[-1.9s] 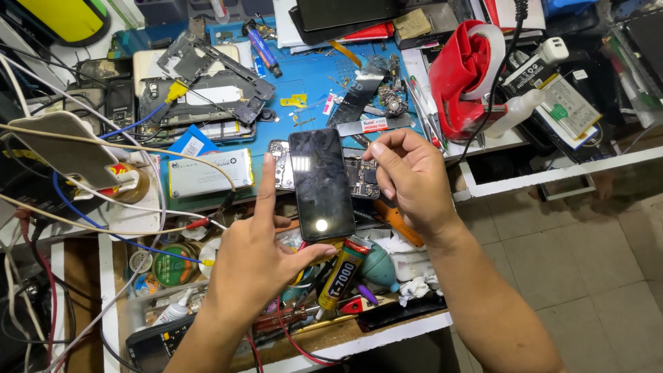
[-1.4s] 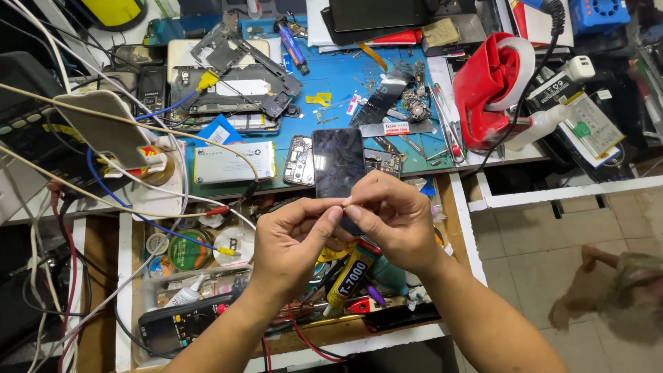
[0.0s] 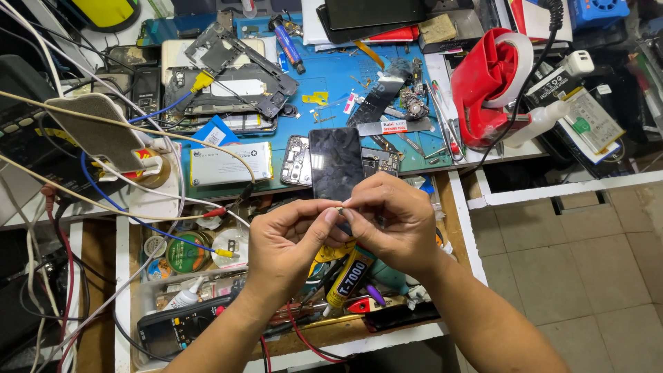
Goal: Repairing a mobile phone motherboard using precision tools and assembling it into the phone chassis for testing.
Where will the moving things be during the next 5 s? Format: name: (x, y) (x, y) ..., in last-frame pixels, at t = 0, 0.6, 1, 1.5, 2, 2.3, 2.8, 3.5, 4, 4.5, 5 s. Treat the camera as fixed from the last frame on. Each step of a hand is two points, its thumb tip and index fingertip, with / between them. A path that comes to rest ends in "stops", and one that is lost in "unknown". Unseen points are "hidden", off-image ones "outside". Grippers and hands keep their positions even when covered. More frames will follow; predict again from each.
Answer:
black smartphone: (337, 169) (337, 169) (337, 169) (337, 169) (337, 169) (337, 169) (343, 182) (344, 176) (337, 186) (342, 198) (343, 199)
tiny phone component: (341, 208) (341, 208) (340, 208) (340, 208) (340, 208) (359, 198) (407, 153) (397, 151) (371, 175) (360, 188) (361, 188)
left hand: (334, 214)/(340, 203) (332, 215)/(338, 203) (334, 213)/(339, 206) (334, 213)/(339, 206) (332, 212)/(340, 206) (327, 208)/(329, 200) (317, 201)/(295, 204) (338, 211)/(318, 186) (337, 218)/(333, 190) (341, 227)/(338, 205) (342, 230)/(342, 199)
right hand: (344, 210)/(344, 204) (347, 208)/(344, 204) (345, 210)/(343, 207) (345, 210)/(343, 207) (345, 211)/(342, 207) (363, 199)/(364, 198) (424, 148)/(426, 150) (412, 149)/(412, 140) (379, 178)/(377, 170) (368, 193)/(369, 181) (369, 193)/(370, 176)

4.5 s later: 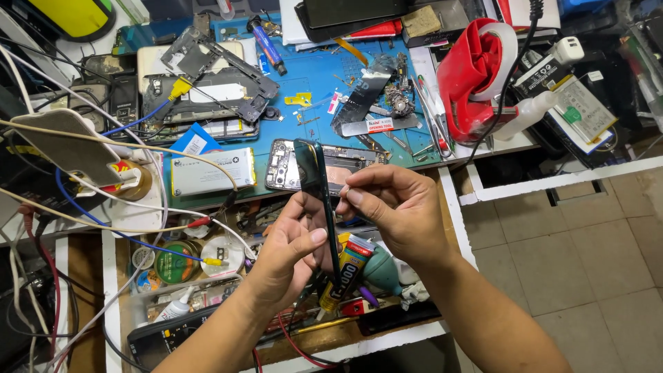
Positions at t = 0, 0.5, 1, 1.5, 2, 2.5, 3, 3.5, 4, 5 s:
black smartphone: (319, 205) (321, 205) (318, 206) (314, 202) (310, 199) (309, 200) (316, 204) (318, 203) (322, 209) (308, 213)
left hand: (324, 233)/(322, 208) (325, 235)/(326, 203) (327, 235)/(328, 201) (333, 232)/(317, 195) (334, 226)/(305, 188) (335, 226)/(307, 189) (337, 231)/(319, 197) (339, 234)/(320, 197) (346, 236)/(332, 181) (331, 226)/(319, 199)
right hand: (350, 197)/(350, 184) (351, 196)/(352, 179) (352, 193)/(351, 176) (349, 194)/(356, 175) (345, 193)/(355, 176) (344, 196)/(352, 175) (346, 197)/(346, 174) (346, 198)/(348, 175) (352, 200)/(350, 184) (340, 200)/(335, 185)

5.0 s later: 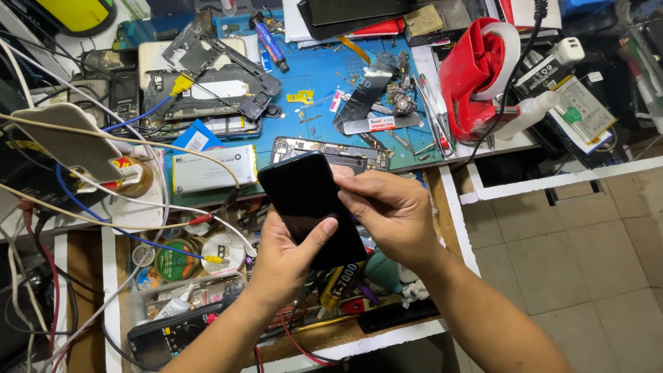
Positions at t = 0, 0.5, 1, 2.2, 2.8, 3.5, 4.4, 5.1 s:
left hand: (332, 223)/(320, 196) (333, 224)/(322, 189) (334, 223)/(321, 189) (325, 215)/(304, 197) (334, 222)/(309, 203) (335, 224)/(312, 204) (325, 228)/(314, 191) (330, 226)/(315, 188)
right hand: (341, 196)/(337, 182) (340, 194)/(336, 174) (342, 191)/(342, 190) (480, 112)/(473, 108) (511, 97)/(495, 101) (508, 113)/(498, 122) (365, 147)/(367, 134) (366, 155)/(378, 119)

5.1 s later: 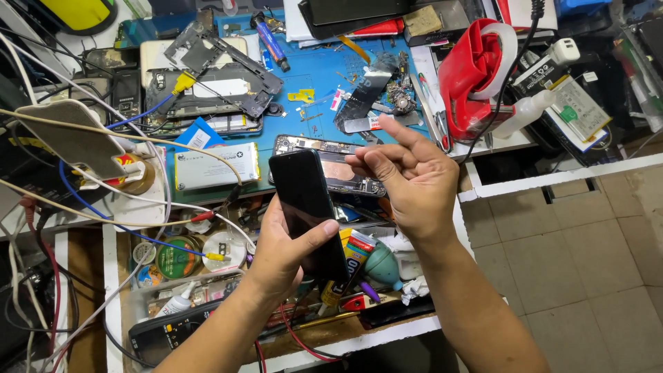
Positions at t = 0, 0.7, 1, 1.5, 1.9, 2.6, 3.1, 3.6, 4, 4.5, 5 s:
black smartphone: (308, 213) (311, 216) (314, 218) (318, 222) (320, 222) (331, 246) (310, 173) (335, 14) (329, 25) (347, 13) (347, 13)
left hand: (333, 223)/(318, 187) (341, 223)/(317, 197) (342, 227)/(321, 196) (347, 235)/(330, 198) (353, 237)/(334, 196) (344, 276)/(346, 227) (299, 220)/(319, 190) (306, 223)/(309, 164) (356, 252)/(370, 219) (355, 240)/(359, 226) (325, 209)/(332, 204)
right hand: (369, 154)/(380, 119) (351, 175)/(355, 165) (345, 188)/(360, 120) (345, 191)/(359, 117) (345, 192)/(356, 119) (353, 220)/(310, 176) (313, 219)/(336, 125) (355, 56)/outside (341, 47)/outside (362, 155)/(363, 167) (331, 197)/(334, 202)

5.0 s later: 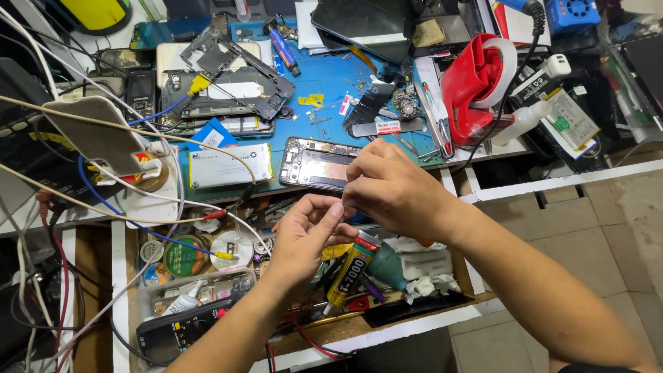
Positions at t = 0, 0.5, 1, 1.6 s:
left hand: (337, 208)/(342, 204) (363, 228)/(370, 229) (370, 239)/(376, 239) (369, 241)/(373, 247)
right hand: (345, 196)/(348, 200) (350, 198)/(345, 165) (350, 196)/(349, 154) (352, 200)/(343, 143)

